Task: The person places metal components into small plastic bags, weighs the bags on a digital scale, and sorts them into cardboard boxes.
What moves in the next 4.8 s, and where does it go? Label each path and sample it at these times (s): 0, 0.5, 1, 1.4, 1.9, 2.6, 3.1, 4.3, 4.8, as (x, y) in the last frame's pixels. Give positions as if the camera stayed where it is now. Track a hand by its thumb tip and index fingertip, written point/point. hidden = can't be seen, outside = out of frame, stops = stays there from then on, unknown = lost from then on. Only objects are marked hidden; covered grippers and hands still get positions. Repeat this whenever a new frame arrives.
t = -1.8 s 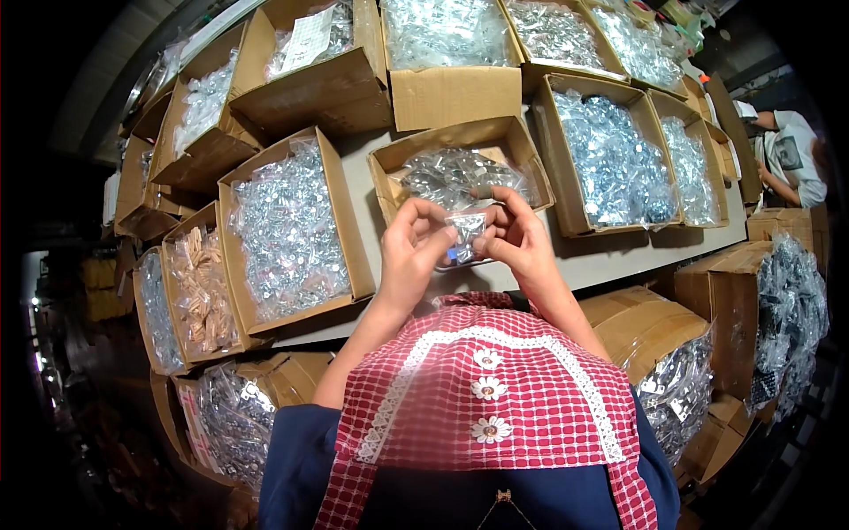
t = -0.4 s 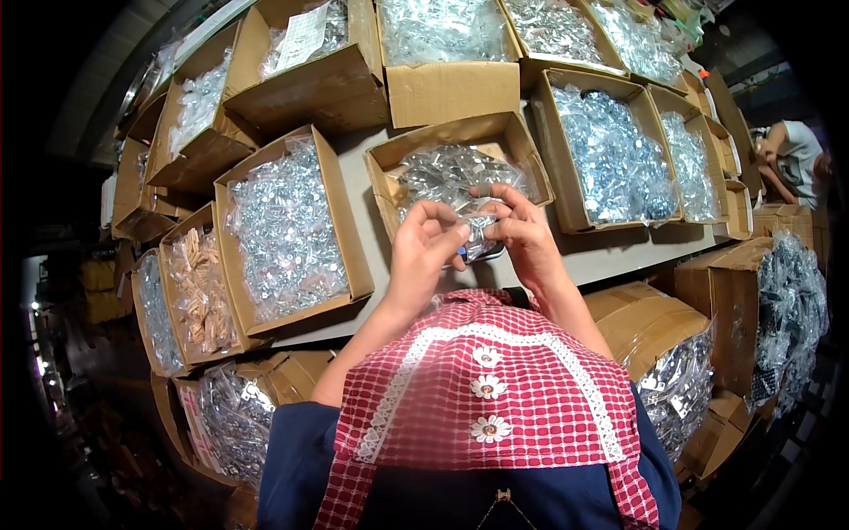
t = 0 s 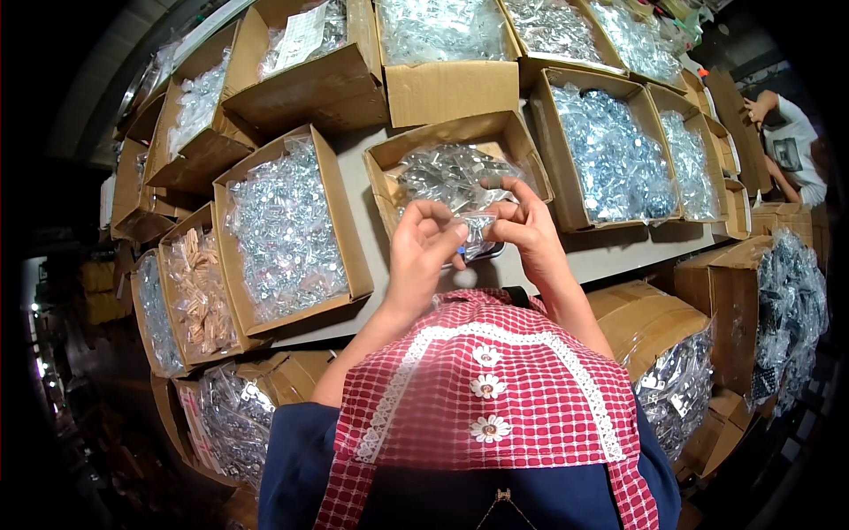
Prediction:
left hand: (463, 228)/(450, 214) (461, 221)/(447, 205) (458, 228)/(445, 203) (462, 230)/(452, 208) (464, 226)/(453, 213) (463, 228)/(453, 212) (463, 230)/(454, 216) (459, 227)/(447, 211) (365, 202)/(361, 185)
right hand: (495, 227)/(485, 185) (483, 224)/(495, 174) (493, 230)/(492, 179) (492, 228)/(488, 184) (500, 226)/(483, 189) (491, 227)/(480, 187) (491, 234)/(481, 189) (479, 231)/(483, 187) (522, 182)/(522, 138)

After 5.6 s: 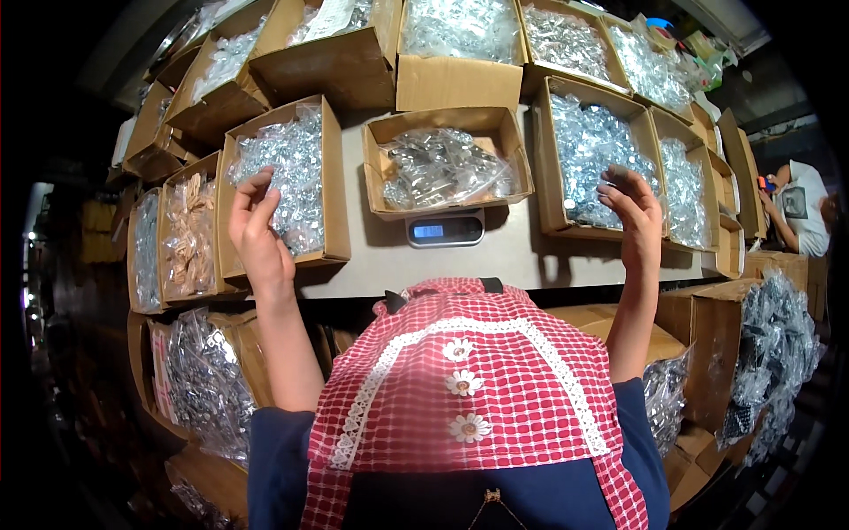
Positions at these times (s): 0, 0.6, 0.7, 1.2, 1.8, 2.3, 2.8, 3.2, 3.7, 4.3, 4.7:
shallow cardboard tray: (447, 162) (441, 158) (443, 164) (591, 112) (754, 135) (741, 128) (741, 121) (763, 110) (468, 123) (448, 165) (443, 167)
pile of bagged metal parts: (444, 168) (439, 167) (439, 173) (555, 109) (748, 132) (705, 127) stops
left hand: (272, 190)/(268, 173) (385, 204)/(377, 196) (377, 210)/(378, 202) (391, 69)/(409, 66) (271, 142)/(271, 136) (283, 152)/(276, 147) (288, 162)/(280, 159) (296, 202)/(284, 191) (259, 194)/(238, 183) (161, 198)/(149, 191) (168, 125)/(163, 121)
right hand: (614, 190)/(612, 170) (494, 156)/(507, 152) (502, 162)/(499, 166) (660, 187)/(623, 166) (765, 157)/(768, 165) (729, 138)/(755, 154) (736, 137)/(761, 130) (777, 152)/(781, 153) (565, 120)/(546, 126) (529, 166)/(522, 165) (614, 179)/(616, 166)

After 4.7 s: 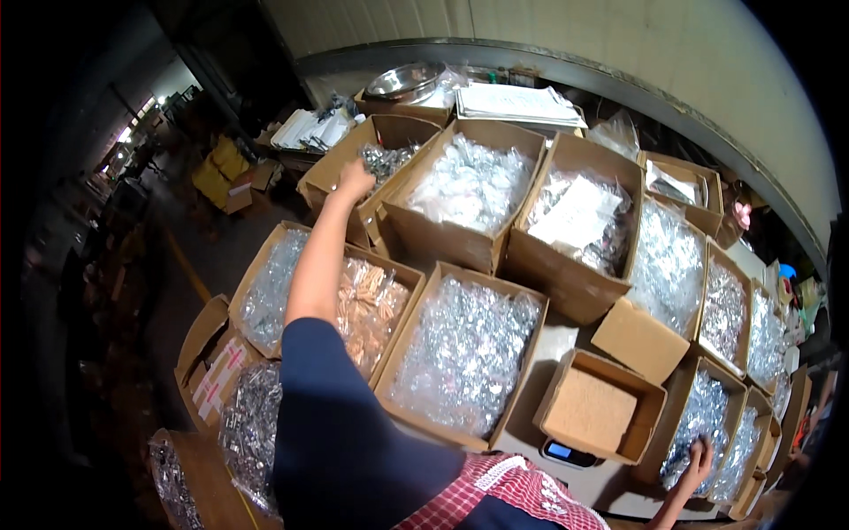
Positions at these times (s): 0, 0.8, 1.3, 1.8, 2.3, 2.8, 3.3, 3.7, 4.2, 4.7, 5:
small bag of dark metal fittings: hidden (400, 147) hidden hidden hidden hidden hidden hidden (578, 387) stops
small bag of white parts: hidden hidden hidden (475, 150) (518, 190) (578, 256) (625, 371) (623, 401) (604, 419) stops
small bag of long metal pieces: hidden hidden hidden hidden hidden (630, 287) (658, 391) (659, 388) hidden hidden hidden
small clear bag of parts: hidden hidden hidden hidden hidden hidden hidden hidden hidden (664, 296) (601, 396)
left hand: (372, 178)/(366, 167) (393, 130)/(406, 131) (459, 187)/(448, 180) (487, 133)/(493, 138) (611, 241)/(604, 236) (636, 240)/(626, 254) (668, 370)/(656, 372) (649, 409)/(648, 407) (647, 288)/(652, 285) (684, 289)/(680, 291) (636, 339)/(633, 335)
right hand: (697, 447)/(703, 436) (679, 468)/(685, 456) (677, 466)/(684, 454) (675, 464)/(683, 452) (674, 464)/(682, 453) (673, 462)/(681, 449) (671, 458)/(679, 448) (672, 459)/(678, 450) (671, 460)/(678, 450) (671, 461)/(677, 451) (707, 419)/(709, 407)

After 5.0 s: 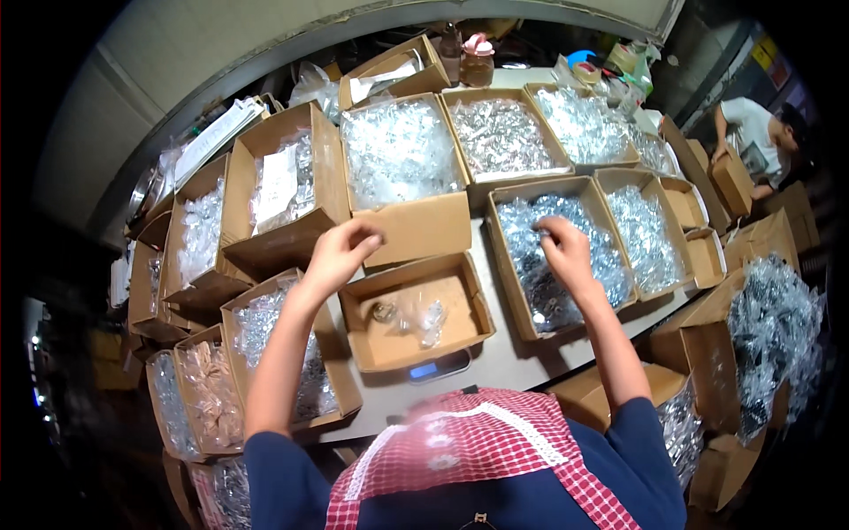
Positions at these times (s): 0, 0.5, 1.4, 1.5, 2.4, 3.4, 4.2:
small bag of silver fittings: hidden hidden (555, 140) (574, 146) hidden (438, 258) (392, 339)
small bag of bright screws: hidden hidden hidden hidden (570, 168) (432, 241) (445, 311)
left hand: (376, 240)/(377, 237) (312, 346)/(314, 339) (317, 354)/(318, 348) (318, 354)/(320, 348) (326, 349)/(322, 343) (322, 344)/(312, 333) (324, 342)/(320, 336)
right hand: (548, 238)/(539, 227) (489, 157)/(488, 156) (571, 116)/(555, 127) (586, 109)/(559, 127) (565, 166)/(585, 155) (494, 210)/(476, 216) (639, 189)/(637, 191)

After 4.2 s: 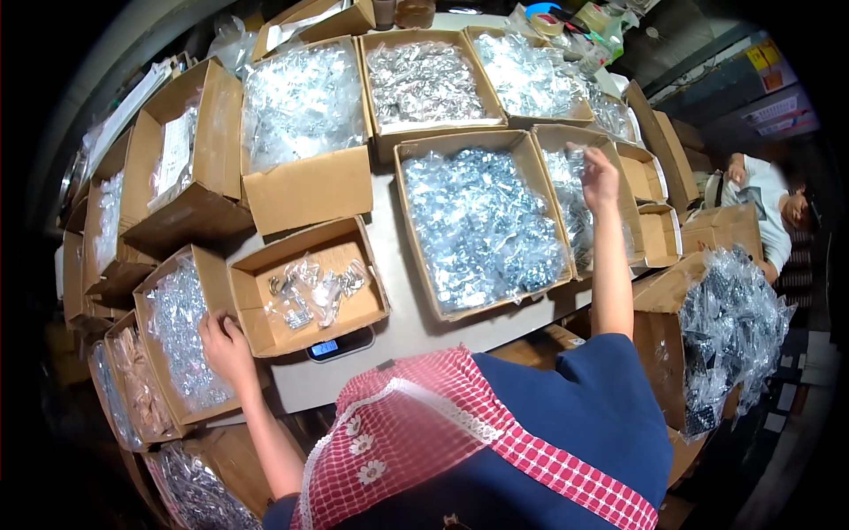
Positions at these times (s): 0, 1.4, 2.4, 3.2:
small bag of wooden dowels: hidden hidden (130, 329) (95, 407)
left hand: (225, 322)/(221, 314) (194, 308)/(177, 302) (135, 331)/(137, 337) (104, 397)/(106, 395)
right hand: (588, 150)/(585, 152) (393, 213)/(389, 198) (497, 245)/(491, 225) (500, 241)/(501, 225)

